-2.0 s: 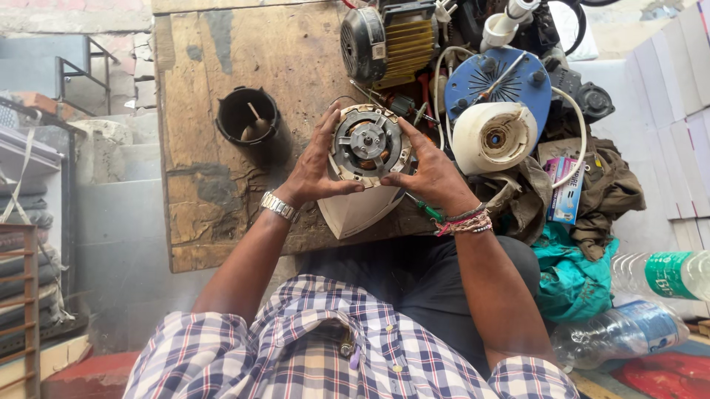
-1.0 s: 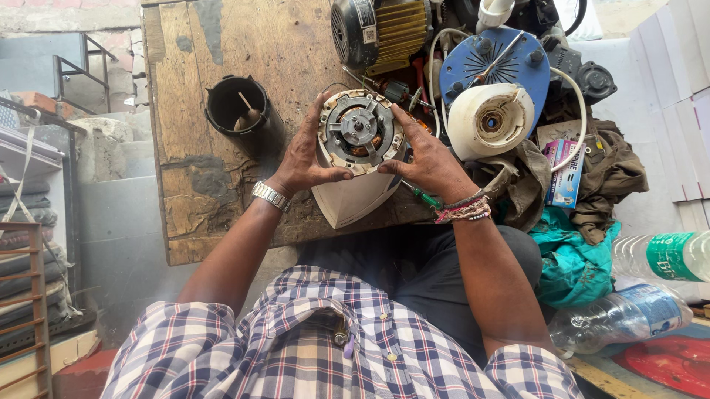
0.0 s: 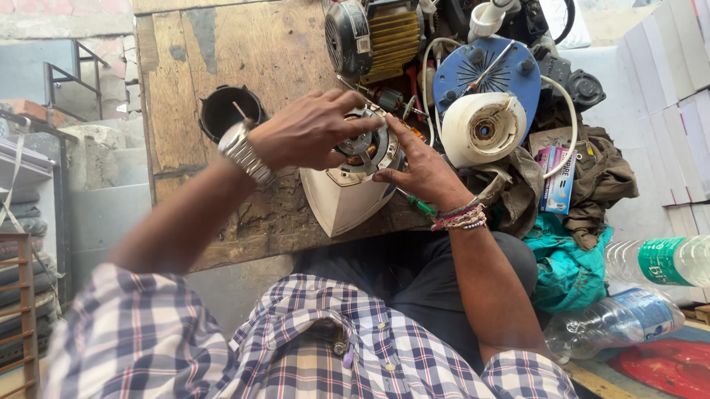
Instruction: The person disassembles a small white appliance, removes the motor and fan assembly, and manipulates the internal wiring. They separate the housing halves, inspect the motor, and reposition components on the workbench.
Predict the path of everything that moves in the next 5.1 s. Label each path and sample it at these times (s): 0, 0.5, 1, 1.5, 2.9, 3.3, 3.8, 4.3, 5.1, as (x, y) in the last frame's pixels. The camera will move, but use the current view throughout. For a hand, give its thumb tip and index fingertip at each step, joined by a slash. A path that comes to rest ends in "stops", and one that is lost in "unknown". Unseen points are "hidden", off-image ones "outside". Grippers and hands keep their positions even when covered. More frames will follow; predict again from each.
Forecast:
motor and fan assembly: (359, 140) (359, 150) (358, 146) (355, 143) (353, 149) (354, 147) (359, 151) (358, 155) (344, 145)
left hand: (344, 158)/(383, 120) (351, 149)/(353, 136) (341, 142)/(359, 130) (368, 129)/(339, 115) (349, 157)/(360, 137) (360, 143)/(338, 129) (357, 147)/(338, 137) (362, 160)/(341, 139) (285, 172)/(281, 166)
right hand: (374, 182)/(390, 112) (372, 183)/(388, 112) (374, 186)/(386, 115) (374, 184)/(385, 119) (357, 205)/(384, 112) (354, 203)/(381, 114) (356, 204)/(381, 116) (359, 207)/(382, 119) (329, 195)/(349, 121)

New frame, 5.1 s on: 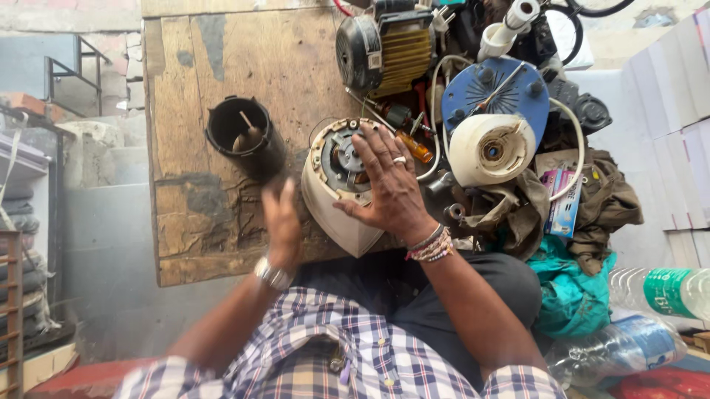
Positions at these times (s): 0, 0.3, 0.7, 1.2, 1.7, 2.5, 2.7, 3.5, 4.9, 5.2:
white appliance housing: (346, 202) (346, 201) (353, 167) (384, 148) (375, 162) (373, 179) stops
motor and fan assembly: (349, 157) (348, 157) (396, 119) (447, 116) (383, 144) (381, 162) stops
left hand: (288, 181)/(283, 174) (298, 196)/(317, 205) (330, 177)/(325, 162) (363, 174)/(360, 145) (396, 229)/(424, 194) (392, 237)/(414, 207) stops
right hand: (332, 207)/(356, 135) (339, 206)/(360, 132) (378, 161)/(422, 98) (455, 122)/(458, 112) (416, 170)/(373, 158) (399, 191)/(358, 183) (400, 190)/(357, 182) (403, 191)/(361, 182) stops

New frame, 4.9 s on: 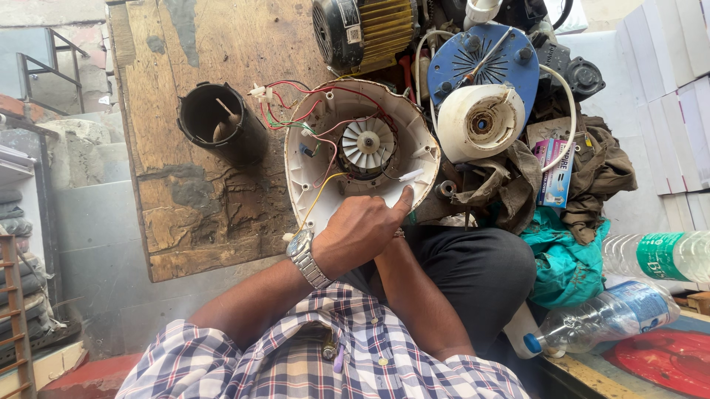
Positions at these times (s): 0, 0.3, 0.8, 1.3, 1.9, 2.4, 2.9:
white appliance housing: (362, 162) (362, 162) (363, 162) (354, 164) (367, 102) (343, 149) (341, 171)
motor and fan assembly: (367, 144) (368, 144) (367, 144) (359, 146) (375, 127) (393, 107) (351, 119)
left hand: (383, 218)/(405, 184) (384, 218)/(405, 184) (382, 219)/(406, 185) (383, 224)/(403, 187) (347, 176)/(346, 155) (302, 162)/(316, 149) (308, 179)/(301, 171)
right hand: (398, 169)/(352, 162) (399, 169)/(352, 161) (401, 167)/(353, 160) (401, 166)/(352, 157) (450, 142)/(422, 108) (391, 147)/(412, 105) (369, 154)/(367, 120)

